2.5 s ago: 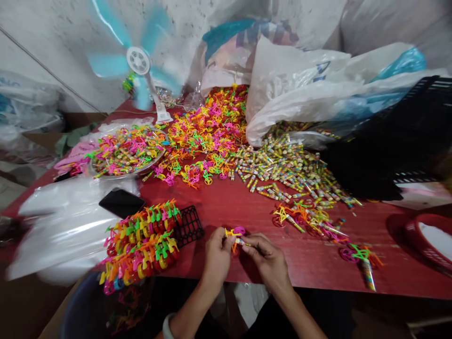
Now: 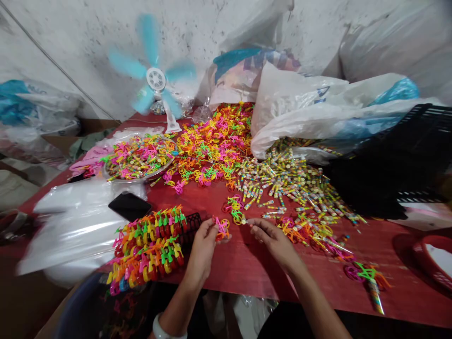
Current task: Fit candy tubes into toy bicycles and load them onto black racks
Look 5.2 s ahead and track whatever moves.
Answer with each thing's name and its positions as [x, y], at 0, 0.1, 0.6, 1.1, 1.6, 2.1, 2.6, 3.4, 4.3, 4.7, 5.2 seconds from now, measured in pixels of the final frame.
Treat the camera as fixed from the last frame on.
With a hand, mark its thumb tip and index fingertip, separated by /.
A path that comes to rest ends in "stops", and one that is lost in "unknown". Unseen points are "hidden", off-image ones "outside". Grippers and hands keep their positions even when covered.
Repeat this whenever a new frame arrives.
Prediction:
pink and orange toy bicycle: [222, 229] [225, 231] [229, 248] [225, 244] [225, 239] [225, 239] [226, 237] [245, 241] [233, 245] [235, 248] [235, 244]
candy tube: [248, 222] [243, 226] [243, 234] [232, 230] [237, 237] [239, 242] [240, 239] [270, 240] [242, 249] [243, 252] [252, 253]
left hand: [220, 222]/[218, 221] [227, 225]/[224, 226] [240, 236]/[241, 235] [232, 231]/[228, 229] [238, 237]/[236, 236] [241, 236]/[237, 238] [243, 236]/[239, 238] [245, 247]/[242, 246] [230, 242]/[231, 247] [230, 244]/[231, 255] [237, 235]/[235, 243]
right hand: [251, 226]/[246, 224] [249, 229]/[243, 226] [245, 248]/[247, 244] [253, 230]/[247, 222] [243, 242]/[236, 238] [238, 246]/[233, 240] [243, 236]/[237, 239] [257, 236]/[258, 247] [244, 253]/[238, 249] [244, 255]/[239, 256] [251, 253]/[246, 252]

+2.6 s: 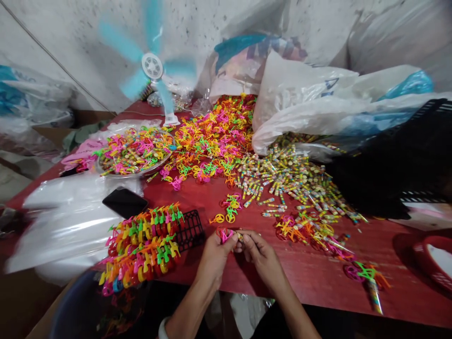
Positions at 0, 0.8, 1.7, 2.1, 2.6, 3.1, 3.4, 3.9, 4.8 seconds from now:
pink and orange toy bicycle: [225, 235] [246, 240] [233, 244] [234, 246] [235, 243] [232, 243] [245, 250] [242, 252] [240, 249]
candy tube: [240, 237] [271, 239] [241, 248] [243, 250] [252, 252] [332, 262] [310, 264] [270, 249] hidden
left hand: [243, 235]/[239, 237] [246, 246]/[242, 245] [230, 241]/[230, 246] [230, 243]/[231, 254] [237, 234]/[235, 242] [238, 235]/[235, 240] [252, 244]/[248, 249] [245, 243]/[245, 246] [243, 242]/[243, 240]
right hand: [243, 235]/[236, 237] [258, 235]/[258, 246] [244, 253]/[237, 247] [244, 254]/[239, 255] [251, 252]/[246, 250] [320, 255]/[323, 250] [300, 257]/[297, 258] [260, 247]/[259, 251] [246, 245]/[245, 232]

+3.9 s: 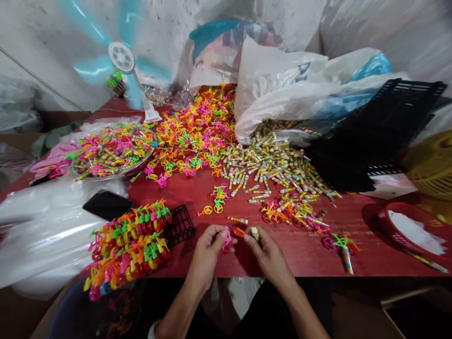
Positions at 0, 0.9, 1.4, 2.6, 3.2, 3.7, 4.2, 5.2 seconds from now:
candy tube: [255, 234] hidden hidden [233, 248] [239, 235] [243, 226] [248, 228] [248, 228]
left hand: [230, 231]/[231, 234] [227, 230]/[228, 229] [224, 231]/[222, 229] [225, 236]/[230, 238] [226, 238]/[231, 238] [232, 238]/[234, 242] [226, 233]/[226, 240] [228, 236]/[235, 239]
right hand: [245, 232]/[246, 237] [232, 233]/[231, 221] [235, 238]/[235, 221] [238, 233]/[234, 233] [235, 236]/[236, 228] [235, 232]/[236, 239] [233, 246]/[227, 237] [236, 237]/[231, 238]

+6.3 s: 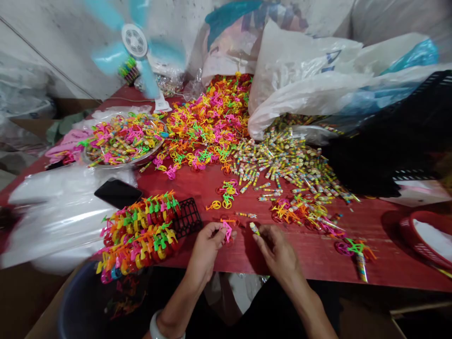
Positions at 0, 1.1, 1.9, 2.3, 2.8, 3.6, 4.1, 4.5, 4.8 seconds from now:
pink and orange toy bicycle: [227, 230] [281, 210] [285, 206] stops
candy tube: [255, 230] [296, 220] hidden hidden [293, 222] stops
candy tube: [247, 215] [247, 215] [247, 215] [247, 227] [231, 206] [234, 212] [247, 229] [239, 236] [232, 237]
yellow toy bicycle wheel piece: [215, 204] [215, 205] [223, 250] hidden hidden hidden hidden hidden hidden
green and pink toy bicycle: [227, 199] [227, 199] [227, 199] [227, 199] [228, 199] [224, 207] [229, 225] [222, 238] [221, 237]
left hand: [231, 227]/[228, 232] [221, 216]/[224, 210] [222, 253]/[225, 247] [129, 320]/[132, 313] unknown
right hand: [256, 234]/[256, 235] [284, 221]/[287, 215] [266, 214]/[261, 203] [243, 228]/[248, 224] [227, 209]/[229, 204] [231, 209]/[230, 204] [235, 225]/[236, 235] [232, 242]/[230, 236] [232, 242]/[224, 233]

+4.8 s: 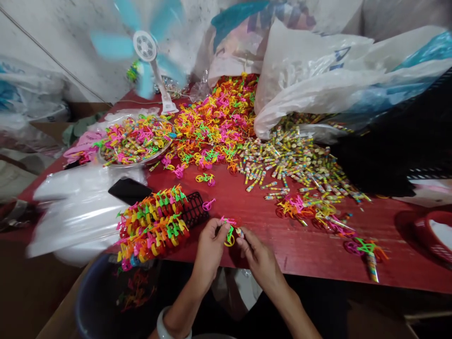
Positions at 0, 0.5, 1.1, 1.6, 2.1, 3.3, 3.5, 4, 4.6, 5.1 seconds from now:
candy tube: [240, 233] [236, 233] [274, 232] [297, 218] stops
green and pink toy bicycle: [229, 233] [228, 230] [261, 221] [281, 206] stops
yellow, green and purple toy bicycle: [206, 178] [206, 178] [206, 178] [204, 179] [215, 193] [221, 219] [222, 221] [224, 221] [230, 220] hidden
pink toy bicycle wheel piece: [208, 204] [208, 204] [208, 204] [206, 227] [44, 292] hidden hidden hidden hidden hidden
left hand: [231, 224]/[231, 229] [230, 224]/[230, 231] [236, 216]/[235, 213] [207, 230]/[213, 229] [72, 279]/[62, 283] [223, 218]/[223, 223] [224, 220]/[223, 226] [224, 221]/[224, 227] [227, 220]/[227, 227] [254, 178]/[254, 164]
right hand: [240, 238]/[232, 229] [243, 239]/[231, 232] [269, 229]/[264, 222] [217, 190]/[210, 180] [224, 192]/[221, 189] [235, 226]/[232, 222] [235, 225]/[231, 222] [235, 225]/[230, 223] [233, 232]/[229, 233] [276, 197]/[268, 183]

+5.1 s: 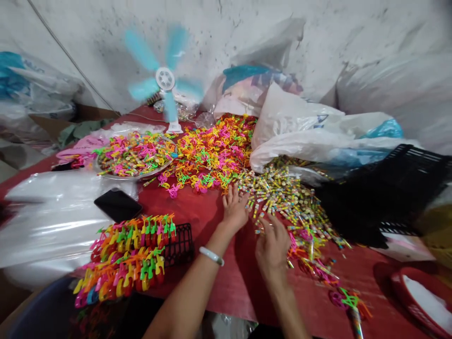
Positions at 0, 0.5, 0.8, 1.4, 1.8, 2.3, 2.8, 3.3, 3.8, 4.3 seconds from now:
handful of candy tubes: [245, 191] [227, 220] stops
green and yellow toy bicycle: hidden hidden [216, 191] [219, 229] [220, 230] [238, 234] [222, 243] [223, 251] [223, 258] [221, 258]
candy tube: hidden hidden hidden [230, 237] [230, 239] [250, 252] [246, 258] [235, 270] [232, 260] [224, 265]
left hand: [246, 210]/[248, 195] [224, 208]/[228, 210] [212, 190]/[213, 185] [211, 237]/[213, 228] [210, 238]/[214, 229] [218, 245]/[223, 235] [222, 249]/[219, 251] [225, 254]/[218, 261] [225, 255]/[222, 258] [222, 253]/[217, 261]
right hand: [267, 233]/[260, 218] [230, 211]/[230, 202] [235, 222]/[229, 211] [235, 241]/[232, 234] [232, 234]/[231, 228] [242, 238]/[242, 245] [231, 251]/[231, 248] [217, 266]/[219, 266] [228, 265]/[225, 260] [222, 269]/[221, 280]

